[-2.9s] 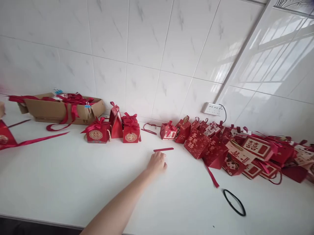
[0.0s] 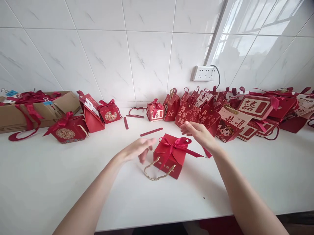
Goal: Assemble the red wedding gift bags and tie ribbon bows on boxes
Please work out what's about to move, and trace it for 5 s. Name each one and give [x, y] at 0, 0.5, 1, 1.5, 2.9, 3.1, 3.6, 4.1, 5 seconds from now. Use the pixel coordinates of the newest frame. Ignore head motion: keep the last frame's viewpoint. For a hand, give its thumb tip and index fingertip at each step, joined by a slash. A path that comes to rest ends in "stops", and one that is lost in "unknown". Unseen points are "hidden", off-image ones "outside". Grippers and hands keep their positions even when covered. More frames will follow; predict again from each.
red gift box with ribbon bow and gold rope handles: [170, 155] [167, 149] [161, 145] [161, 144] [161, 144] [161, 144] [160, 152] stops
left hand: [158, 142]/[153, 151] [168, 158]/[160, 167] [147, 138]/[140, 144] [143, 150]/[137, 151] [153, 138]/[145, 145] [149, 133]/[143, 140] [148, 128]/[139, 134] [155, 155]/[147, 167] [127, 138]/[121, 143]
right hand: [182, 122]/[180, 131] [180, 151]/[185, 156] [171, 134]/[177, 142] [175, 140]/[180, 145] [171, 132]/[176, 142] [174, 135]/[179, 141] [186, 147]/[191, 148] [178, 129]/[179, 134] [195, 120]/[197, 125]

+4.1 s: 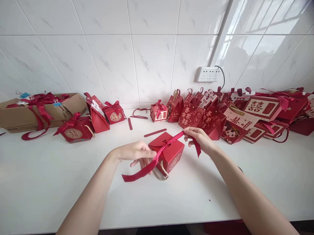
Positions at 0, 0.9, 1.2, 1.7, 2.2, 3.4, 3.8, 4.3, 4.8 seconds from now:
red gift box with ribbon bow and gold rope handles: [166, 152] [166, 151] [167, 155] [162, 161] [157, 167] [158, 156] stops
left hand: [160, 155]/[152, 167] [132, 138]/[127, 143] [129, 119]/[127, 127] [148, 101]/[148, 88] [116, 119]/[108, 138] [146, 151]/[136, 154] [147, 151]/[137, 156] [149, 152]/[148, 159] [151, 152]/[142, 158]
right hand: [182, 130]/[183, 135] [199, 121]/[202, 126] [190, 109]/[189, 117] [161, 107]/[159, 105] [190, 117]/[180, 129] [172, 147]/[177, 156] [173, 147]/[181, 156] [171, 142]/[170, 149] [181, 127]/[180, 142]

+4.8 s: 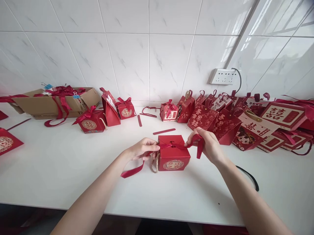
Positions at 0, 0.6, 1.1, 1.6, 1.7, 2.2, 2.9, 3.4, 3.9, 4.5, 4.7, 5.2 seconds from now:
red gift box with ribbon bow and gold rope handles: [173, 154] [180, 163] [182, 166] [181, 165] [181, 165] [181, 166] [191, 171] [193, 172] [190, 171] [188, 167] [187, 158] [187, 157]
left hand: [162, 148]/[153, 153] [167, 154]/[155, 155] [169, 157]/[156, 159] [166, 161]/[156, 163] [166, 160]/[156, 163] [163, 154]/[154, 156] [177, 140]/[183, 151] [177, 134]/[179, 141] [174, 150]/[176, 149] [180, 143]/[178, 144] [183, 137]/[181, 141] [184, 138]/[183, 143]
right hand: [194, 127]/[192, 142] [192, 158]/[203, 161] [207, 167]/[212, 168] [180, 143]/[181, 148] [179, 147]/[177, 149] [173, 149]/[181, 151] [177, 149]/[173, 147] [177, 148]/[176, 150] [180, 148]/[179, 151] [183, 142]/[180, 145] [185, 137]/[182, 139] [186, 136]/[185, 139]

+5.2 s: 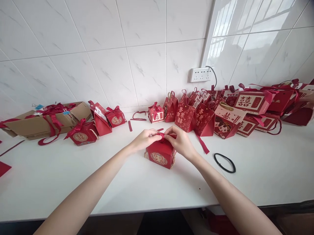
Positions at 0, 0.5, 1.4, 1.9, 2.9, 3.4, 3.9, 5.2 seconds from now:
left hand: [163, 136]/[164, 141] [162, 133]/[165, 136] [159, 133]/[160, 140] [157, 134]/[157, 142] [155, 140]/[153, 144] [155, 143]/[153, 146] [154, 142]/[152, 147] [155, 140]/[150, 146]
right hand: [165, 134]/[165, 137] [170, 137]/[167, 138] [171, 138]/[170, 142] [166, 145]/[171, 144] [172, 144]/[168, 148] unknown

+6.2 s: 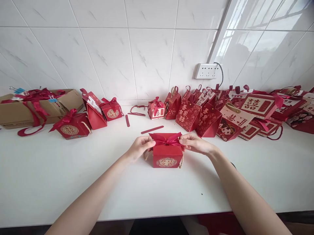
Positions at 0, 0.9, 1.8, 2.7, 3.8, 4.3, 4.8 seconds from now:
red gift box with ribbon bow and gold rope handles: [167, 151] [158, 146] [149, 146] [154, 140] [155, 140] [156, 139] [156, 143]
left hand: [156, 142]/[150, 148] [139, 126]/[137, 124] [142, 131]/[141, 127] [148, 140]/[146, 142] [151, 140]/[140, 122] [157, 138]/[146, 124] [158, 142]/[147, 127]
right hand: [179, 142]/[188, 148] [206, 168]/[198, 177] [161, 158]/[162, 131] [157, 156]/[164, 125] [163, 153]/[164, 124] [174, 148]/[168, 125] [165, 146]/[168, 151]

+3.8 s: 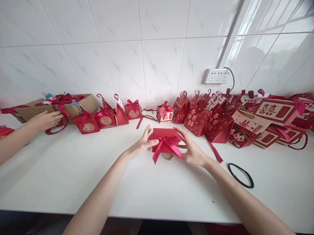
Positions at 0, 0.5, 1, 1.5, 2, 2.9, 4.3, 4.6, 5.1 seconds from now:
left hand: [161, 142]/[150, 124] [166, 140]/[156, 127] [168, 145]/[156, 130] [168, 144]/[157, 130] [165, 137]/[156, 127] [166, 139]/[158, 129] [157, 136]/[156, 143] [158, 136]/[157, 143] [172, 147]/[161, 129]
right hand: [172, 156]/[174, 127] [184, 151]/[178, 128] [175, 148]/[177, 154] [173, 151]/[178, 157] [172, 149]/[179, 154] [174, 152]/[183, 156] [181, 136]/[187, 145] [181, 135]/[188, 144] [183, 134]/[189, 144]

